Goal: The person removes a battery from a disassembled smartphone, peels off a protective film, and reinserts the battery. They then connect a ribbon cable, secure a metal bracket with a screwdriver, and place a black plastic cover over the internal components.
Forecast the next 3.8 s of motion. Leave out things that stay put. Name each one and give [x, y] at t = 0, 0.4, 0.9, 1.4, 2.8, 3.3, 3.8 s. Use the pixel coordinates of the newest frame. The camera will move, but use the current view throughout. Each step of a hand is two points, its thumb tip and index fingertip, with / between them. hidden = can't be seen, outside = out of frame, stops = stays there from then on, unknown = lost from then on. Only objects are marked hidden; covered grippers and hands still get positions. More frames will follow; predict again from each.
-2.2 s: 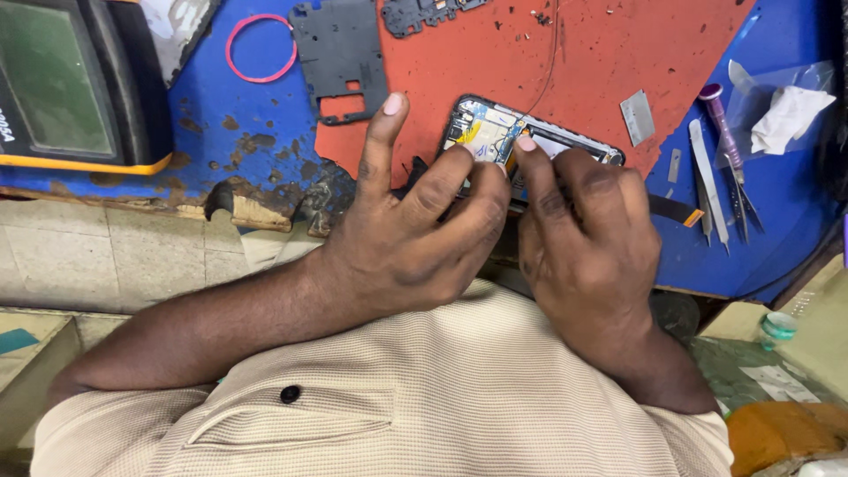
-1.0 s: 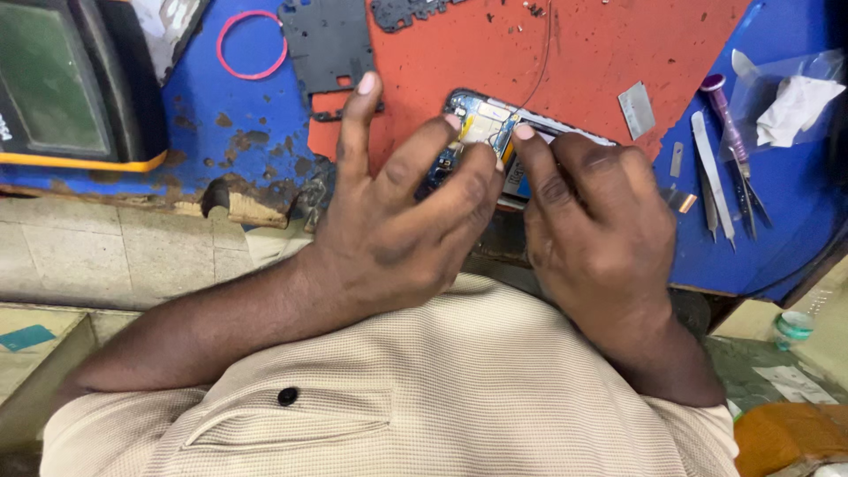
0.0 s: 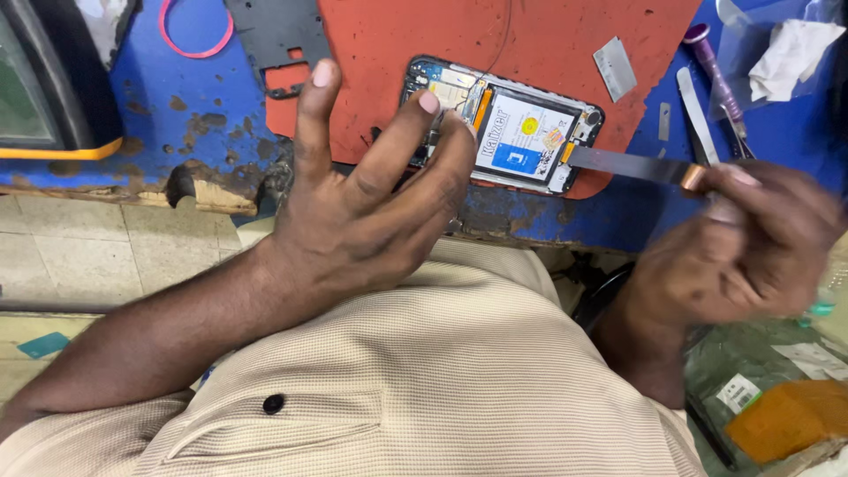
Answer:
opened smartphone: [500, 127] [503, 134] [519, 135] stops
orange and black ribbon cable: [633, 166] [612, 167] [633, 189] [633, 189] [717, 191] [638, 172] [638, 172]
left hand: [429, 191]/[427, 164] [435, 194]/[446, 165] [419, 177]/[450, 143] [341, 352]/[354, 406] unknown
right hand: [737, 218]/[744, 186] [654, 179]/[674, 171] [745, 101]/[762, 68] [741, 72]/[739, 24] [703, 175]/[689, 137] outside outside

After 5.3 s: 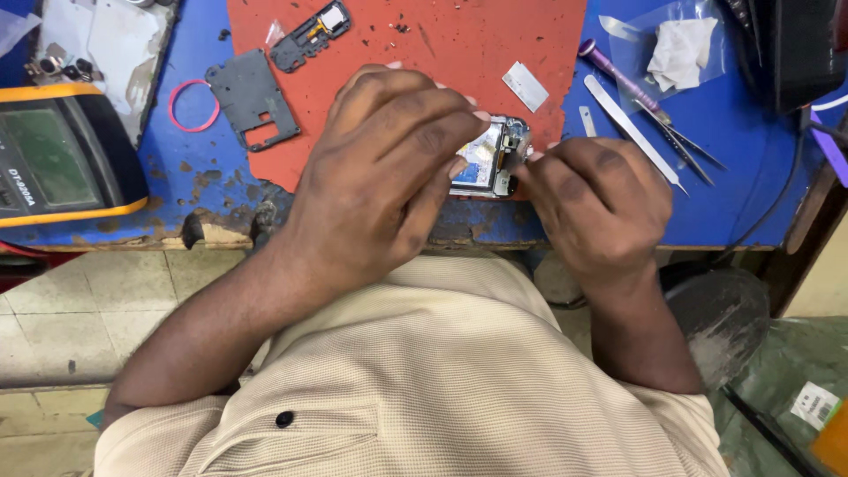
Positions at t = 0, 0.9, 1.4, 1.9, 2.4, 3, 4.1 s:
orange and black ribbon cable: [474, 164] [483, 168] [470, 162] [471, 159] [474, 158] [472, 158] [449, 157]
small blue circuit board: [521, 147] [524, 149] [522, 145] [521, 141] [523, 140] [521, 142] [494, 139]
left hand: [452, 162]/[471, 123] [452, 200]/[481, 177] [439, 194]/[459, 172] [442, 190]/[460, 169] [443, 188]/[463, 165] [441, 188]/[461, 165] [322, 177]/[330, 170]
right hand: [515, 161]/[544, 166] [533, 166]/[532, 152] [535, 188]/[522, 161] [523, 189]/[516, 166] [516, 192]/[513, 172] [547, 167]/[536, 146] [472, 177]/[469, 164]

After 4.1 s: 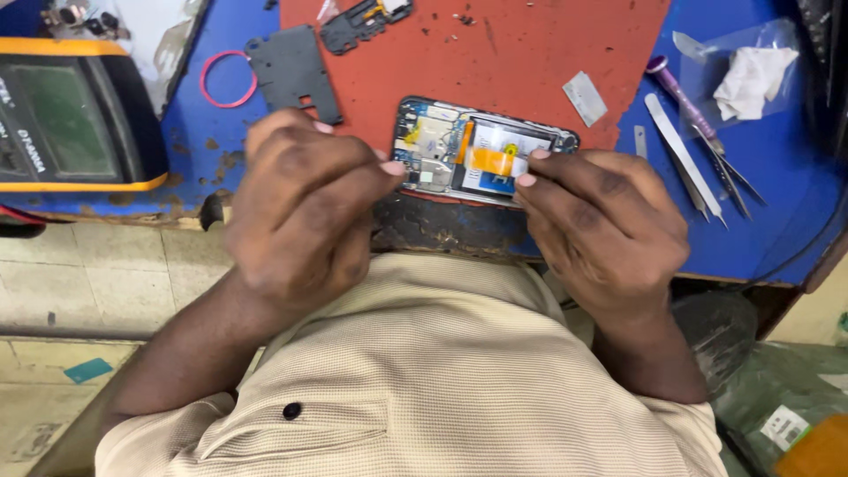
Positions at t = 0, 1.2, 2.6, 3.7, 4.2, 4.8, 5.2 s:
thin black antenna wire: [502, 47] [502, 47] [502, 47] [499, 71] stops
left hand: [371, 172]/[386, 168] [427, 196]/[443, 163] [448, 200]/[456, 154] [464, 198]/[471, 136] [461, 206]/[466, 131] [465, 204]/[458, 124] [460, 209]/[463, 132]
right hand: [524, 185]/[528, 174] [503, 165]/[495, 147] [630, 175]/[649, 169] [545, 148]/[522, 120] [536, 161]/[517, 136] [516, 161]/[493, 124] [514, 175]/[492, 139]

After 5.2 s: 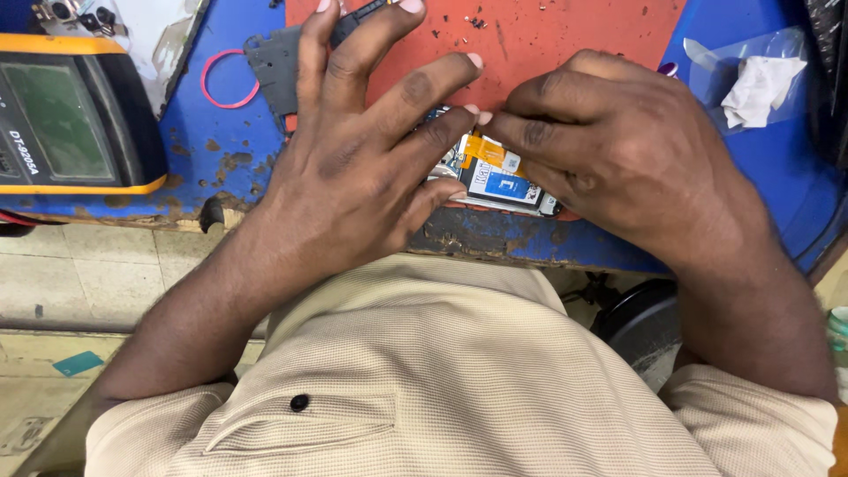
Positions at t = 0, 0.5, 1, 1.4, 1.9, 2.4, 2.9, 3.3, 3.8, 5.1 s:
opened smartphone: [482, 160] [483, 162] [484, 161] [483, 162] [483, 162] [483, 163] [485, 162] [497, 164] stops
thin black antenna wire: [504, 56] [504, 54] [505, 53] [504, 53] [505, 55] [505, 57] [508, 118] [519, 128] [520, 124] hidden
left hand: [460, 201]/[464, 123] [459, 203]/[459, 125] [455, 199]/[465, 134] [458, 203]/[465, 134] [454, 203]/[462, 136] [456, 202]/[466, 134] [453, 202]/[457, 135] [451, 198]/[455, 135] [468, 189]/[470, 124] [485, 160]/[503, 142]
right hand: [515, 167]/[494, 129] [516, 150]/[506, 126] [518, 159]/[505, 132] [515, 150]/[501, 117] [519, 153]/[504, 124] [515, 158]/[498, 126] [577, 190]/[545, 138] [608, 177]/[579, 143] [608, 152]/[577, 130] [595, 176]/[616, 174]

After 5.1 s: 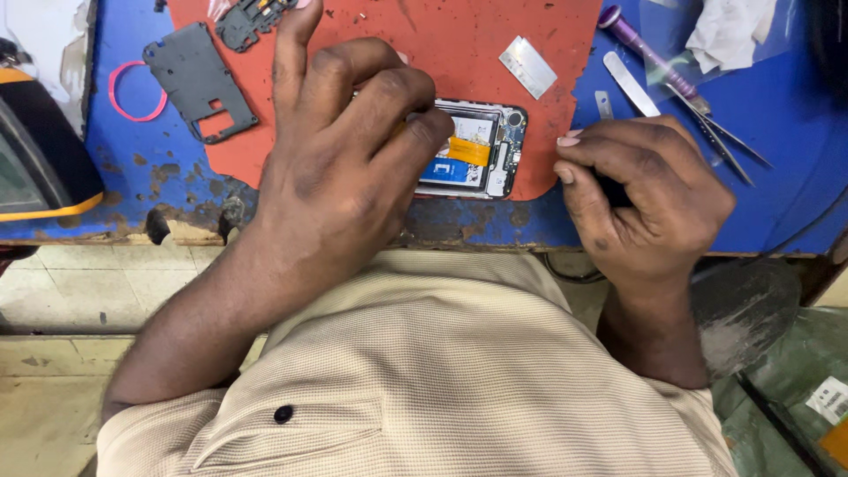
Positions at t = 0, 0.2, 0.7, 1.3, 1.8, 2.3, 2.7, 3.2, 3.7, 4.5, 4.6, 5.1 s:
opened smartphone: [433, 147] [435, 148] [412, 146] [436, 143] [436, 145] [435, 147] [432, 144] [416, 151] [397, 156] [411, 153] stops
left hand: [417, 150]/[430, 127] [416, 153]/[427, 133] [420, 168]/[434, 145] [408, 165]/[415, 156] [416, 164]/[418, 159] [409, 166]/[421, 150] [408, 159]/[423, 129] [408, 150]/[434, 109] [343, 158]/[362, 126] [396, 177]/[415, 140] stops
right hand: [555, 150]/[576, 146] [550, 151]/[562, 141] [493, 160]/[470, 125] [555, 148]/[536, 136] [517, 149]/[507, 128] [541, 164]/[522, 139] [564, 131]/[545, 105] [494, 125]/[490, 110] [449, 166]/[437, 143] [483, 146]/[468, 136] [500, 133]/[484, 130] [488, 149]/[473, 141]

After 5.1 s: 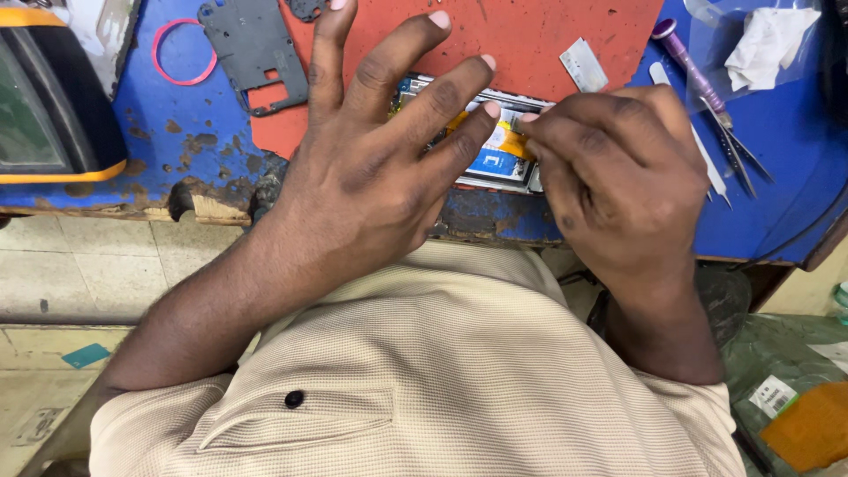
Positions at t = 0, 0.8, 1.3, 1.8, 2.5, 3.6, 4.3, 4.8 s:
silver tweezers: [690, 131] [690, 131] [690, 131] [779, 163] [672, 194] [624, 195] [673, 154] [606, 187]
left hand: [452, 159]/[476, 123] [452, 157]/[463, 125] [455, 157]/[472, 129] [457, 157]/[473, 127] [456, 161]/[474, 129] [461, 161]/[472, 132] [459, 170]/[480, 146] [463, 177]/[482, 144]
right hand: [543, 138]/[536, 127] [601, 131]/[586, 102] [694, 168]/[721, 136] [740, 172]/[792, 148] [595, 161]/[623, 169] [551, 174]/[585, 182] [607, 168]/[624, 157] [642, 146]/[628, 113]

